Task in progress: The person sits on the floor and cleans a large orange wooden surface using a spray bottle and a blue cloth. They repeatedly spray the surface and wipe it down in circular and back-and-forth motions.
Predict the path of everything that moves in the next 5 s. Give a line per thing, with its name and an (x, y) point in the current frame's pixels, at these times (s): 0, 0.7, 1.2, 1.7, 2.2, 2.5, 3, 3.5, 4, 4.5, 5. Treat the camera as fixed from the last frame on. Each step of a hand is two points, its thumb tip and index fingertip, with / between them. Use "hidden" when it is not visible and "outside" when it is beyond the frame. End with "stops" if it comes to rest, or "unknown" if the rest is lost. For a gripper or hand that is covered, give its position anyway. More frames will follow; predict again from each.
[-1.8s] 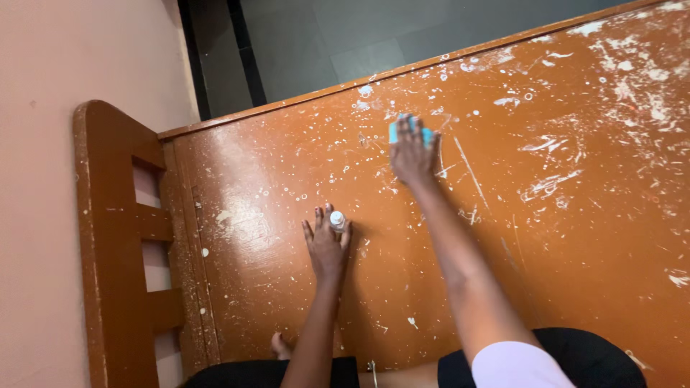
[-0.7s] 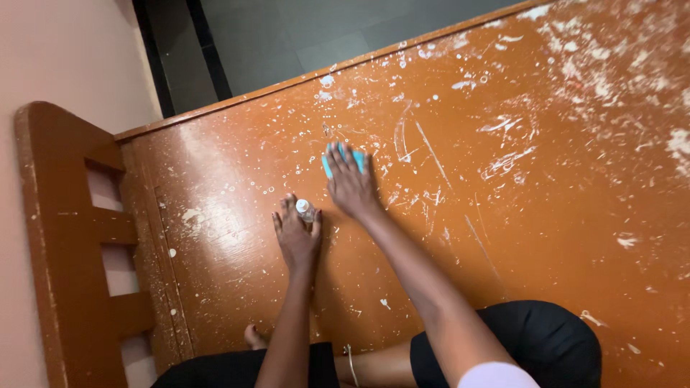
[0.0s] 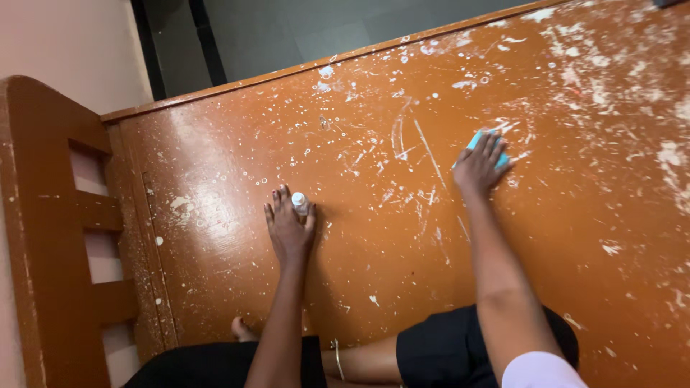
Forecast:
blue cloth: (488, 151) (349, 238) (410, 205) (326, 157) (337, 243) (370, 253) (393, 279) (450, 300) (483, 291) (302, 313) (456, 262)
small clear spray bottle with white top: (301, 204) (304, 243) (296, 244) (302, 238) (278, 247) (310, 264) (346, 285) (368, 303) (378, 332) (364, 295) (366, 277)
left hand: (311, 205)/(282, 187) (319, 248)/(294, 232) (307, 246)/(278, 234) (311, 236)/(286, 227) (301, 249)/(275, 243) (333, 275)/(305, 258) (354, 301)/(341, 285) (370, 330)/(358, 309) (403, 347)/(367, 301) (376, 307)/(364, 268) (378, 287)/(367, 251)
right hand: (470, 150)/(490, 133) (336, 253)/(342, 222) (390, 208)/(408, 184) (313, 172)/(310, 147) (329, 269)/(313, 245) (366, 253)/(362, 234) (412, 263)/(389, 255) (480, 287)/(462, 271) (516, 285)/(492, 270) (344, 306)/(351, 288) (434, 267)/(452, 245)

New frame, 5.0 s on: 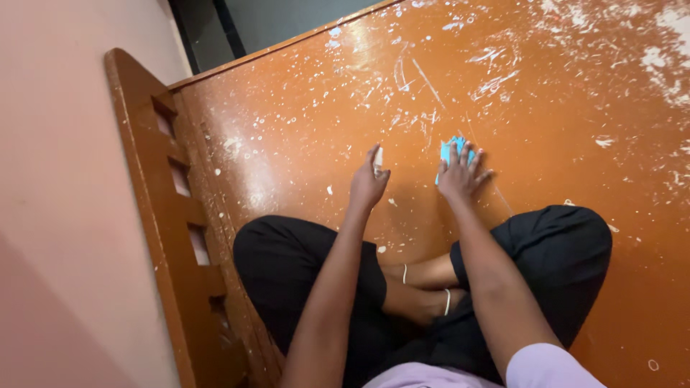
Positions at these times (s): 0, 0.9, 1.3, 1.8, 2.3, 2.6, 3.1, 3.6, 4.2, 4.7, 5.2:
blue cloth: (456, 154) (363, 110) (424, 119) (324, 161) (379, 72) (440, 77) (405, 145) (366, 128) (426, 86) (523, 94) (394, 38)
small clear spray bottle with white top: (377, 165) (361, 142) (369, 139) (365, 139) (353, 133) (353, 134) (379, 134) (362, 126) (382, 145) (387, 129) (389, 132)
left hand: (388, 172)/(375, 143) (373, 149)/(355, 124) (380, 148)/(366, 121) (376, 146)/(359, 120) (363, 141)/(346, 116) (363, 141)/(349, 115) (386, 142)/(372, 112) (375, 132)/(356, 117) (395, 140)/(380, 127) (395, 130)/(382, 118) (393, 134)/(378, 116)
right hand: (437, 162)/(451, 142) (353, 124)/(355, 104) (409, 128)/(422, 108) (317, 183)/(305, 164) (363, 87)/(365, 70) (421, 80)/(431, 64) (389, 150)/(400, 142) (379, 125)/(357, 117) (410, 93)/(419, 75) (501, 89)/(525, 78) (381, 48)/(389, 32)

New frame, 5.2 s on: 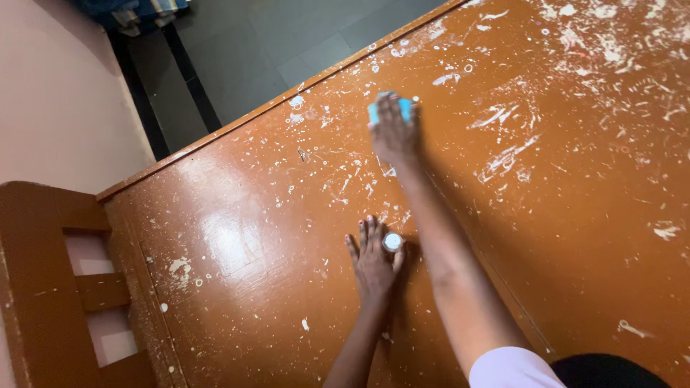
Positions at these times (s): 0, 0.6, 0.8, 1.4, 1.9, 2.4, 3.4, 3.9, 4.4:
blue cloth: (390, 111) (466, 220) (492, 243) (430, 217) (471, 152) (489, 232) (352, 202) (355, 124) (441, 129)
small clear spray bottle with white top: (392, 244) (408, 258) (415, 264) (412, 261) (393, 263) (393, 267) (347, 265) stops
left hand: (398, 246)/(375, 221) (415, 263)/(393, 239) (423, 272)/(401, 249) (417, 266)/(394, 247) (406, 263)/(383, 247) (405, 271)/(381, 253) (357, 264)/(330, 251) stops
right hand: (375, 125)/(384, 102) (447, 234)/(454, 204) (465, 248)/(482, 221) (410, 232)/(410, 203) (452, 163)/(462, 137) (466, 238)/(485, 212) (346, 223)/(334, 196) (345, 139)/(341, 116) (424, 139)/(432, 114)

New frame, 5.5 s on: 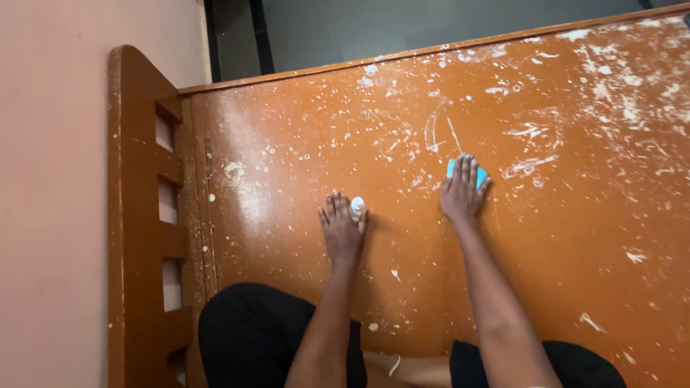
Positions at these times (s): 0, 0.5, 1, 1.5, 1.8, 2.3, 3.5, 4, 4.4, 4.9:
blue cloth: (466, 172) (377, 123) (370, 192) (435, 159) (376, 167) (443, 221) (481, 212) (366, 157) (383, 117) (453, 137)
right hand: (446, 177)/(460, 157) (363, 132)/(369, 110) (365, 213)/(356, 189) (420, 169)/(425, 147) (364, 181)/(365, 157) (429, 233)/(430, 210) (462, 216)/(475, 194) (356, 170)/(357, 148) (371, 127)/(376, 106) (435, 142)/(447, 125)

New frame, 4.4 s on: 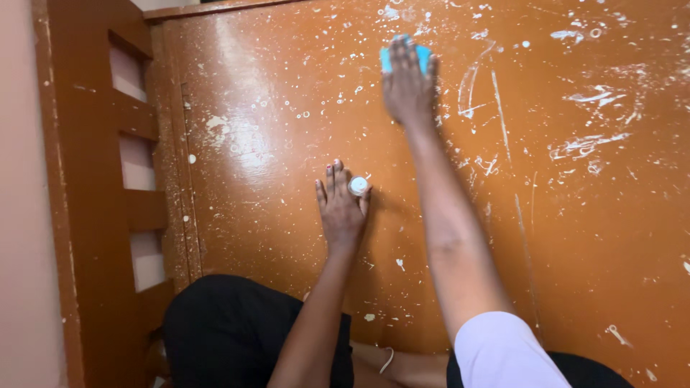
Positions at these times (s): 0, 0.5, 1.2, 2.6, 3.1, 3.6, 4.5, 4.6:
blue cloth: (405, 59) (491, 93) (382, 226) (356, 158) (412, 106) (338, 121) (454, 202) (456, 203)
small clear spray bottle with white top: (358, 188) (356, 183) (361, 183) (324, 161) (329, 164) (325, 161) stops
left hand: (370, 188)/(342, 168) (365, 185)/(339, 167) (363, 190)/(344, 173) (330, 166)/(303, 149) (334, 166)/(307, 151) stops
right hand: (388, 71)/(397, 42) (467, 98)/(486, 75) (364, 242)/(368, 212) (345, 181)/(334, 154) (395, 120)/(398, 90) (331, 146)/(324, 113) (440, 216)/(440, 185) (442, 216)/(445, 187)

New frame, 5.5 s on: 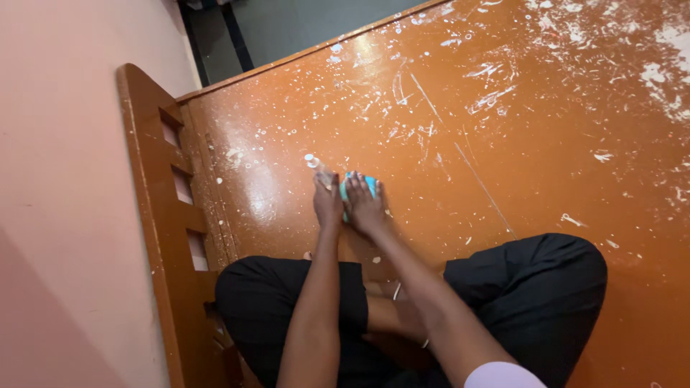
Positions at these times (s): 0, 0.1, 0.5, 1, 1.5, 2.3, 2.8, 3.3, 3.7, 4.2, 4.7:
blue cloth: (359, 192) (361, 203) (341, 195) (319, 188) (305, 145) (321, 171) (275, 142) (335, 132) (354, 187) stops
small clear spray bottle with white top: (320, 171) (329, 174) (405, 176) (408, 165) (405, 167) (405, 159) (401, 165) (400, 163) (409, 165) (398, 189) (418, 197)
left hand: (338, 174)/(321, 173) (345, 179)/(326, 176) (380, 200)/(356, 181) (343, 183)/(320, 170) (327, 144)/(307, 130) (339, 169)/(322, 155) (293, 138)/(273, 127) (354, 133)/(337, 118) (372, 194)/(361, 171) (341, 173)/(357, 173) (336, 178)/(353, 172)
right hand: (345, 201)/(348, 179) (348, 196)/(348, 176) (398, 174)/(400, 168) (400, 162)/(405, 155) (390, 168)/(398, 151) (393, 164)/(404, 146) (390, 167)/(399, 150) (390, 166)/(400, 149) (394, 168)/(407, 159) (388, 186)/(394, 176) (412, 194)/(412, 164)

